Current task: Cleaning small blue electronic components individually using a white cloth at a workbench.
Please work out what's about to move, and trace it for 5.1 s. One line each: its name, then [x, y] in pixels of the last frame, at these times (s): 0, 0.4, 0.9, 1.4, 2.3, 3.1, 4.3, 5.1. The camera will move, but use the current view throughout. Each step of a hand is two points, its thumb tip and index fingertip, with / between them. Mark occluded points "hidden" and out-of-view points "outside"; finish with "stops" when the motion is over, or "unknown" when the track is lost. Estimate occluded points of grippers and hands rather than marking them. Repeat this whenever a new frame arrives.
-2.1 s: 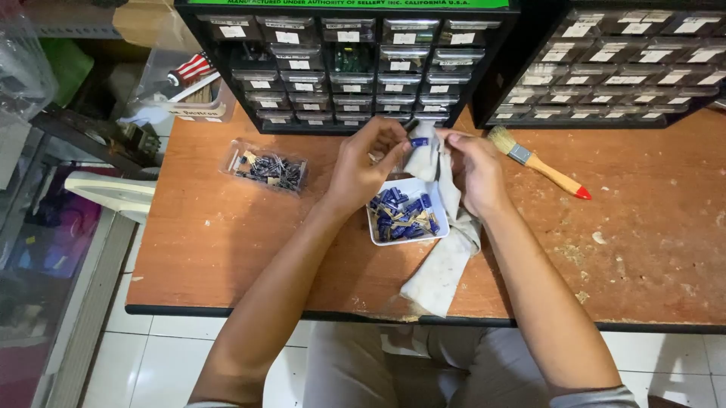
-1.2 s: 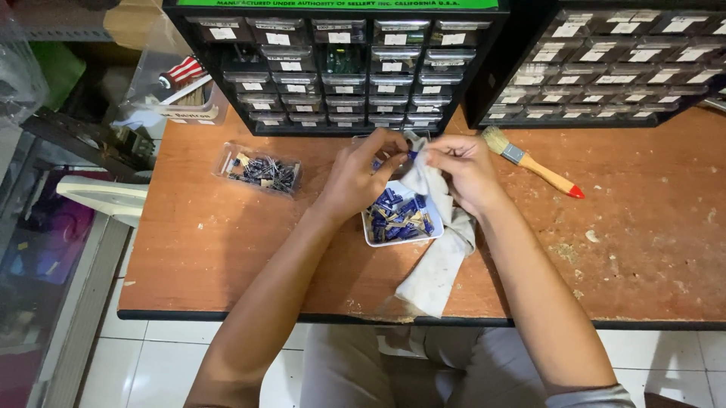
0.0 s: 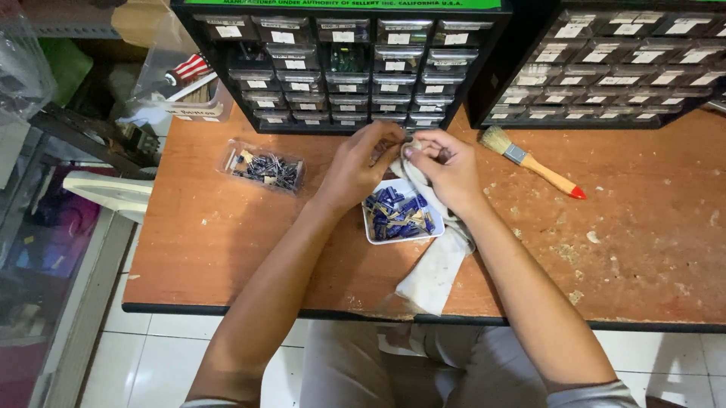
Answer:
right hand: [406, 154]/[413, 133] [415, 158]/[419, 136] [418, 149]/[419, 134] [417, 146]/[422, 128] [419, 141]/[420, 129] [403, 154]/[407, 138] [416, 152]/[415, 144] [408, 154]/[411, 141]

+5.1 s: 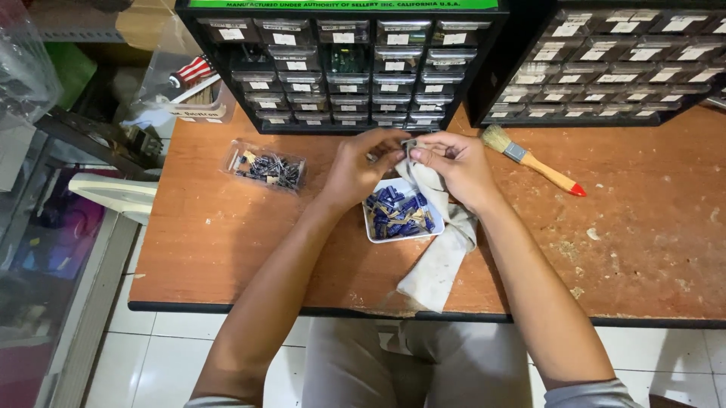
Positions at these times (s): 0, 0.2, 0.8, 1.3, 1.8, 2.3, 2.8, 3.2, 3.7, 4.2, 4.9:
small blue capacitor: [408, 148] [406, 151] [404, 152] [407, 149] [407, 153] [407, 163] [406, 146] [410, 151] [408, 149] [414, 148] [409, 140]
left hand: [404, 155]/[410, 132] [404, 156]/[408, 139] [404, 154]/[402, 127] [404, 153]/[394, 125] [407, 159]/[399, 138] [401, 165]/[399, 143] [400, 146]/[397, 131] [398, 151]/[403, 139] [404, 154]/[409, 147] [412, 157]/[413, 145] [410, 149]/[403, 129]
right hand: [409, 153]/[412, 140] [403, 163]/[407, 142] [404, 160]/[407, 140] [413, 151]/[416, 137] [406, 159]/[407, 142] [414, 162]/[410, 153] [404, 153]/[402, 143] [411, 152]/[419, 157] [407, 149]/[413, 143] [416, 148]/[424, 148] [425, 129]/[425, 127]

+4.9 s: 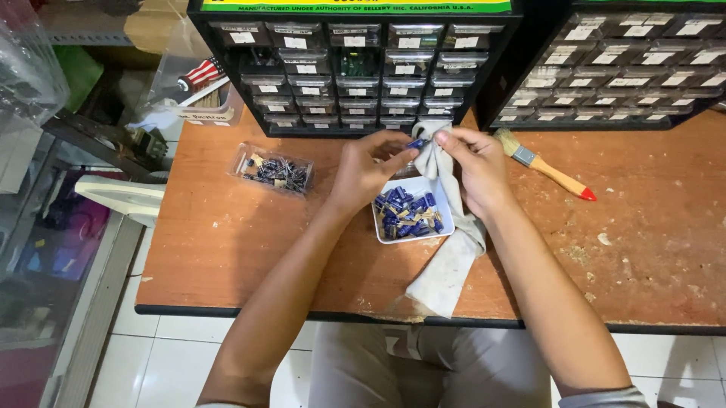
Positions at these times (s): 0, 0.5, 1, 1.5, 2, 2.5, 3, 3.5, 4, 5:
small blue capacitor: [417, 144] [407, 135] [409, 139] [407, 131] [416, 146] [418, 161] [427, 173] [417, 155] [417, 152] [403, 144]
left hand: [418, 153]/[411, 133] [407, 142]/[406, 123] [410, 147]/[411, 124] [412, 143]/[416, 128] [414, 152]/[414, 148] [415, 167]/[416, 173] [421, 178]/[427, 187] [410, 156]/[410, 157] [410, 155]/[415, 152] [395, 147]/[402, 138]
right hand: [433, 133]/[433, 131] [440, 131]/[428, 141] [414, 156]/[416, 152] [438, 136]/[437, 131] [422, 156]/[425, 149] [418, 163]/[422, 151] [435, 168]/[434, 162] [423, 154]/[425, 145] [424, 155]/[429, 146] [461, 136]/[456, 131]

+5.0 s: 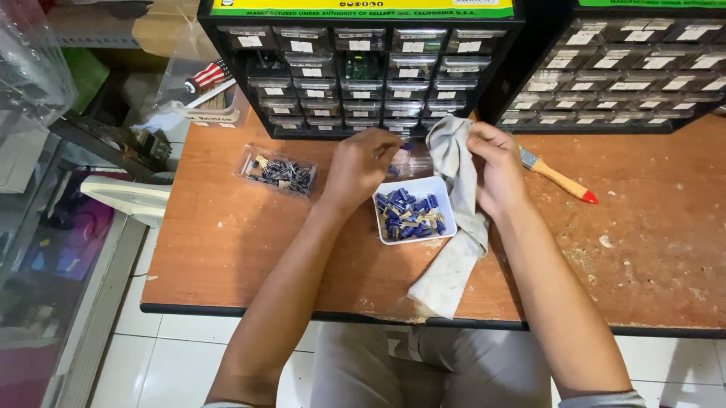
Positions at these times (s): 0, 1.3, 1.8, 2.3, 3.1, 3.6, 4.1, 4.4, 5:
small blue capacitor: [406, 146] [422, 145] [420, 156] [418, 154] [419, 149] [418, 156] stops
left hand: [399, 149]/[405, 140] [417, 157]/[418, 139] [415, 160]/[420, 147] [412, 156]/[412, 145] [413, 154]/[414, 140] [417, 159]/[414, 147] [416, 161]/[411, 155] stops
right hand: [464, 139]/[459, 133] [437, 150]/[437, 132] [431, 155]/[433, 145] [424, 160]/[425, 147] [426, 157]/[432, 137] [422, 163]/[427, 145] [417, 169]/[419, 149] [422, 167]/[425, 152] [424, 164]/[422, 149]

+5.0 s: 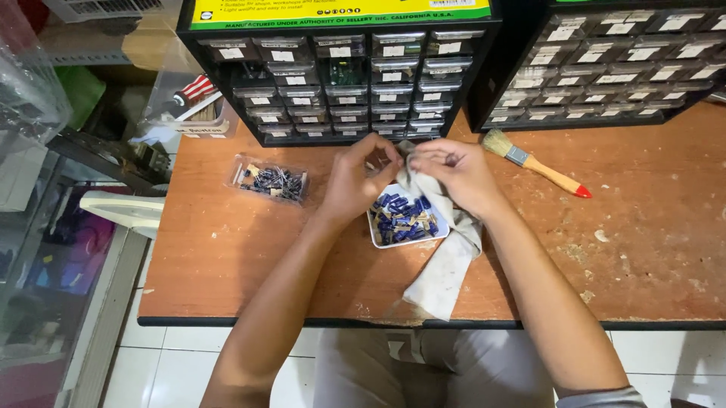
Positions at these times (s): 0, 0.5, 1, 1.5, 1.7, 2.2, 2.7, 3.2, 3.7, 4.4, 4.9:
small blue capacitor: [406, 161] [407, 155] [407, 151] [405, 153] [408, 155] [406, 154] [382, 143] [388, 155] [388, 155] hidden hidden
left hand: [404, 163]/[401, 158] [404, 160]/[400, 139] [406, 160]/[408, 140] [408, 162]/[407, 148] [412, 174]/[413, 157] [409, 162]/[404, 150] [386, 151]/[385, 140] [417, 232]/[418, 207] [415, 215]/[429, 201] [401, 152]/[386, 138] [394, 144]/[378, 138]
right hand: [413, 166]/[411, 151] [407, 160]/[405, 167] [407, 155]/[412, 158] [406, 156]/[408, 144] [418, 146]/[416, 137] [415, 145]/[417, 142] [436, 135]/[438, 130] [434, 139]/[436, 134] [431, 140]/[433, 135] [434, 143]/[430, 129] [437, 145]/[435, 122]

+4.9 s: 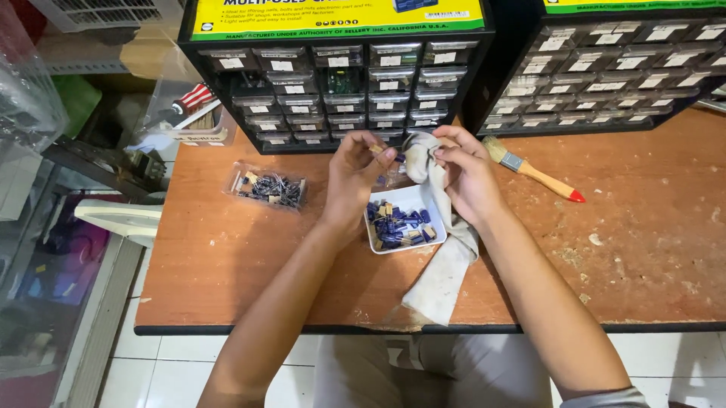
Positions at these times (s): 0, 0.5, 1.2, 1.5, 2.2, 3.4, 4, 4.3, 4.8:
left hand: [392, 151]/[376, 146] [400, 161]/[384, 158] [389, 150]/[379, 151] [406, 158]/[399, 147] [400, 165]/[396, 179] [397, 161]/[397, 180] [401, 161]/[402, 176] [395, 154]/[403, 165] [397, 153]/[404, 164]
right hand: [434, 152]/[432, 130] [417, 164]/[423, 136] [400, 179]/[403, 171] [418, 161]/[417, 148] [415, 160]/[416, 153] [417, 160]/[415, 153] [417, 164]/[416, 158] [415, 161]/[412, 157] [410, 180]/[411, 145]

